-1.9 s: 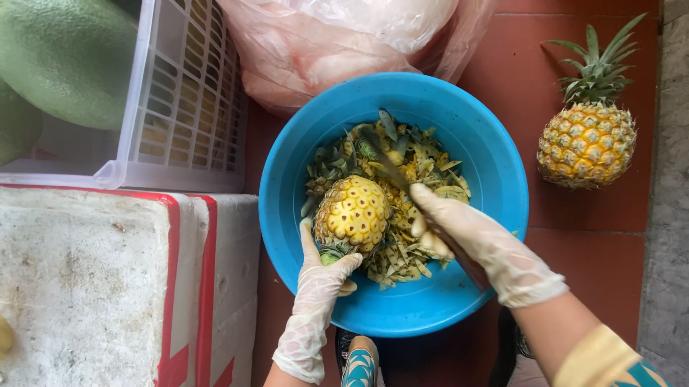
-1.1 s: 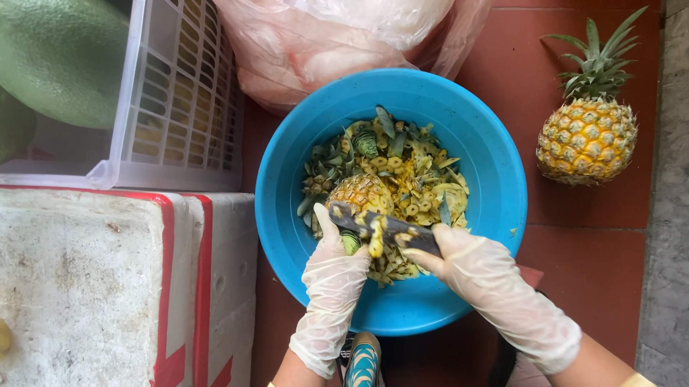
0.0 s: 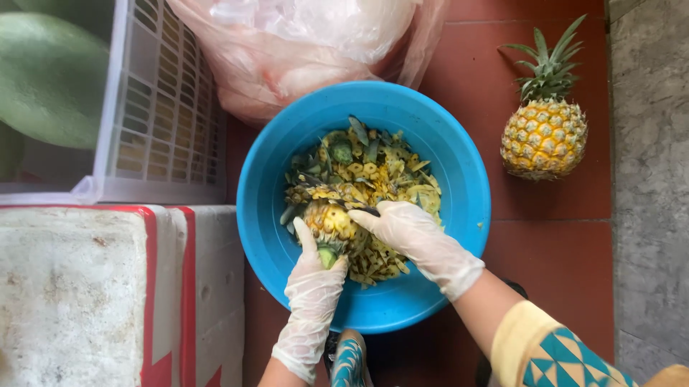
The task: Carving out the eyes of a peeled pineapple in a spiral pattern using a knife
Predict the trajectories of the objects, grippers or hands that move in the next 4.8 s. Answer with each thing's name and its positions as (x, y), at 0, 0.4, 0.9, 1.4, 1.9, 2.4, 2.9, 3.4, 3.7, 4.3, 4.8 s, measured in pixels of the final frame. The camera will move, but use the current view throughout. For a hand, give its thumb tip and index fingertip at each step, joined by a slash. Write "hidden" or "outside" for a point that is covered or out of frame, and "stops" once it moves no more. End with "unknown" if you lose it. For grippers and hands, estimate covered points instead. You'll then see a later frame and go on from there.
partly peeled pineapple: (331, 223) (335, 228) (338, 226) (333, 217) (334, 214) (333, 220) (335, 209) (334, 208) (335, 204) (338, 208) (338, 212)
knife with a dark blade and wooden handle: (366, 212) (390, 221) (375, 211) (396, 234) (377, 220) (376, 201) (405, 250) (373, 214) (401, 242) (388, 225) (396, 231)
left hand: (344, 256)/(297, 220) (338, 272)/(293, 228) (338, 275)/(295, 229) (342, 249)/(294, 218) (343, 245)/(296, 218) (343, 257)/(289, 226) (339, 248)/(291, 221) (350, 239)/(295, 214) (348, 236)/(294, 211) (353, 240)/(298, 213) (350, 243)/(296, 216)
right hand: (354, 214)/(384, 225) (378, 227)/(402, 238) (374, 211)/(401, 240) (389, 235)/(414, 258) (369, 232)/(400, 237) (368, 192)/(384, 225) (404, 270)/(419, 256) (368, 233)/(400, 234) (390, 259)/(422, 254) (377, 237)/(408, 241) (382, 237)/(411, 242)

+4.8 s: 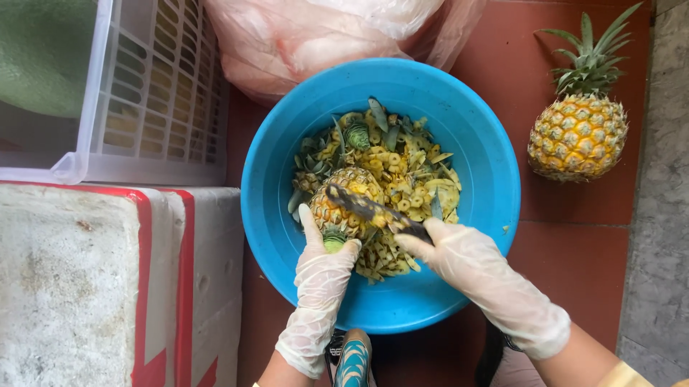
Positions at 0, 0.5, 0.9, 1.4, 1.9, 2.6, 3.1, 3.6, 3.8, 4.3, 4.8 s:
partly peeled pineapple: (348, 204) (347, 210) (346, 219) (346, 216) (343, 198) (346, 204) (345, 214) stops
knife with a dark blade and wooden handle: (409, 228) (406, 217) (394, 211) (391, 192) (416, 243) (401, 218) (394, 203) (418, 243) (404, 222) (413, 215) (390, 190)
left hand: (360, 238)/(303, 206) (360, 244)/(305, 208) (355, 254)/(304, 214) (349, 263)/(302, 217) (346, 233)/(303, 211) (352, 241)/(301, 215) (350, 249)/(300, 217) (341, 238)/(304, 217) (344, 239)/(304, 217) (341, 251)/(310, 227) (338, 253)/(316, 226)
right hand: (395, 234)/(424, 240) (394, 223)/(425, 236) (387, 211)/(411, 223) (382, 189)/(404, 224) (408, 262)/(433, 251) (393, 233)/(421, 233) (385, 211)/(411, 224) (414, 253)/(438, 258) (396, 234)/(425, 240) (409, 214)/(434, 245) (382, 188)/(408, 223)

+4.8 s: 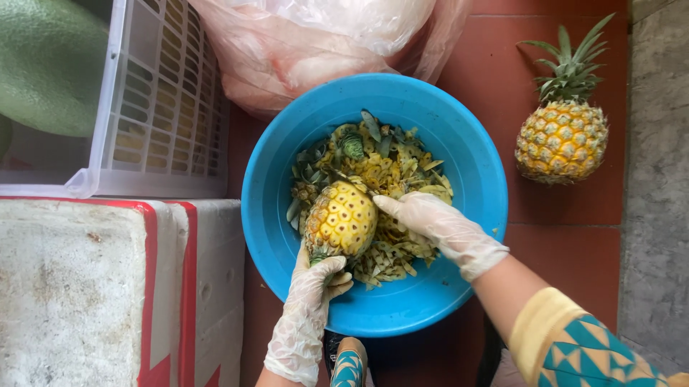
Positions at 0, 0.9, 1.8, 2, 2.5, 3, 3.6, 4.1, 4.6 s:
knife with a dark blade and wooden handle: (385, 201) (407, 250) (409, 250) (399, 237) (402, 233) (397, 224) (384, 208) (412, 258) (382, 224)
left hand: (337, 264)/(315, 238) (347, 240)/(298, 201) (347, 243)/(301, 203) (346, 244)/(301, 204) (347, 248)/(301, 206) (346, 259)/(298, 216) (336, 270)/(291, 223) (334, 247)/(296, 221) (346, 242)/(300, 219)
right hand: (378, 199)/(404, 233) (398, 267)/(426, 260) (403, 261)/(426, 267) (389, 245)/(417, 255) (393, 247)/(411, 247) (383, 226)/(407, 243) (384, 204)/(401, 243) (408, 276)/(433, 262) (372, 238)/(406, 240)

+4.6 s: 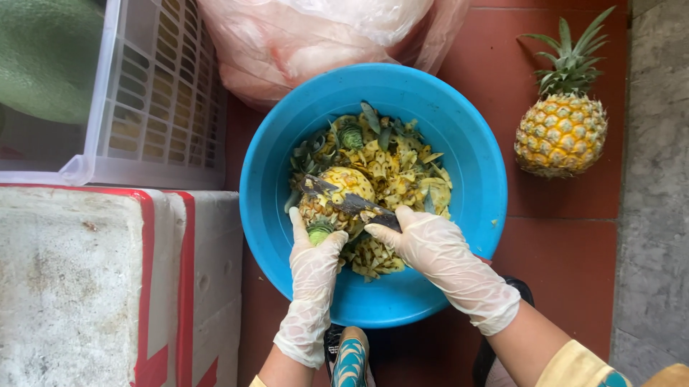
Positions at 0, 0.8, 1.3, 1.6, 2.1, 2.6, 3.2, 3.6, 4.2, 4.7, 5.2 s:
partly peeled pineapple: (336, 202) (335, 211) (334, 211) (333, 210) (335, 210) (338, 208) (340, 220) (320, 211) (314, 209) (343, 197) (345, 191)
knife with a dark blade and wooden handle: (381, 217) (404, 232) (415, 216) (478, 248) (517, 251) (642, 243) (517, 221) (470, 223) (443, 256) (411, 237) (404, 222)
left hand: (345, 235)/(297, 212) (337, 252)/(291, 218) (340, 253)/(287, 218) (339, 253)/(290, 217) (340, 251)/(293, 217) (332, 235)/(314, 222) (334, 257)/(314, 226) (316, 264)/(272, 217) (311, 255)/(267, 215) (350, 213)/(299, 199) (357, 226)/(298, 191)
right hand: (371, 231)/(404, 234) (396, 244)/(421, 246) (415, 210)/(425, 253) (491, 235)/(486, 290) (529, 246)/(523, 288) (635, 270)/(644, 264) (525, 252)/(525, 254) (478, 207)/(459, 247) (446, 247)/(449, 287) (412, 251)/(430, 257) (392, 238)/(428, 238)

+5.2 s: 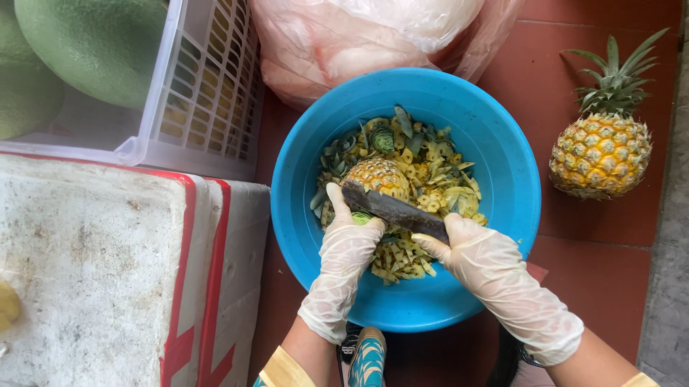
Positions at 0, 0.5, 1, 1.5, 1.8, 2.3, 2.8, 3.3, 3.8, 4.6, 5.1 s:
partly peeled pineapple: (375, 189) (374, 194) (377, 197) (376, 201) (374, 205) (372, 204) (368, 200) (366, 194) (367, 195) stops
knife with a dark blade and wooden handle: (431, 226) (433, 238) (419, 223) (422, 219) (417, 200) (423, 202) (443, 209) (419, 227) (413, 208) (452, 239) (417, 202)
left hand: (385, 224)/(328, 186) (381, 233)/(327, 194) (386, 232)/(331, 194) (386, 235)/(331, 195) (387, 238)/(333, 194) (374, 255)/(328, 203) (370, 244)/(325, 202) (371, 232)/(323, 199) (373, 233)/(325, 198) (365, 236)/(326, 204) (368, 234)/(327, 203)
right hand: (417, 240)/(452, 243) (421, 250)/(446, 248) (414, 231)/(444, 244) (413, 223)/(437, 240) (404, 205)/(429, 219) (407, 204)/(430, 213) (437, 208)/(442, 248) (413, 245)/(446, 243) (410, 224)/(436, 233) (442, 227)/(445, 267) (412, 215)/(432, 228)

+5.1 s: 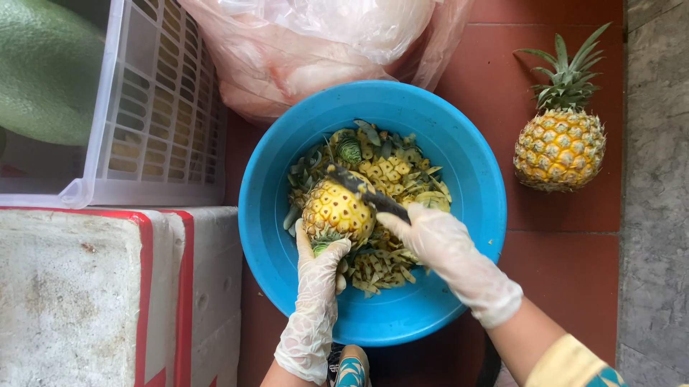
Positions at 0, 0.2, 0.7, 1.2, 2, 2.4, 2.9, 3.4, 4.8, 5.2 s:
knife with a dark blade and wooden handle: (392, 209) (406, 215) (391, 214) (396, 204) (388, 217) (411, 209) (423, 257) (416, 244) (410, 240) (402, 235)
left hand: (344, 245)/(302, 217) (343, 237)/(304, 219) (342, 232)/(308, 218) (330, 242)/(312, 216) (329, 227)/(311, 218) (323, 238)/(318, 221) (350, 246)/(293, 204) (349, 236)/(303, 198) (350, 231)/(300, 194) (357, 224)/(306, 197)
right hand: (387, 222)/(409, 233) (402, 225)/(420, 251) (381, 226)/(410, 241) (394, 202)/(410, 237) (378, 224)/(409, 237) (398, 192)/(411, 231) (423, 272)/(444, 266) (408, 261)/(439, 256) (400, 260)/(432, 256) (388, 253)/(422, 249)

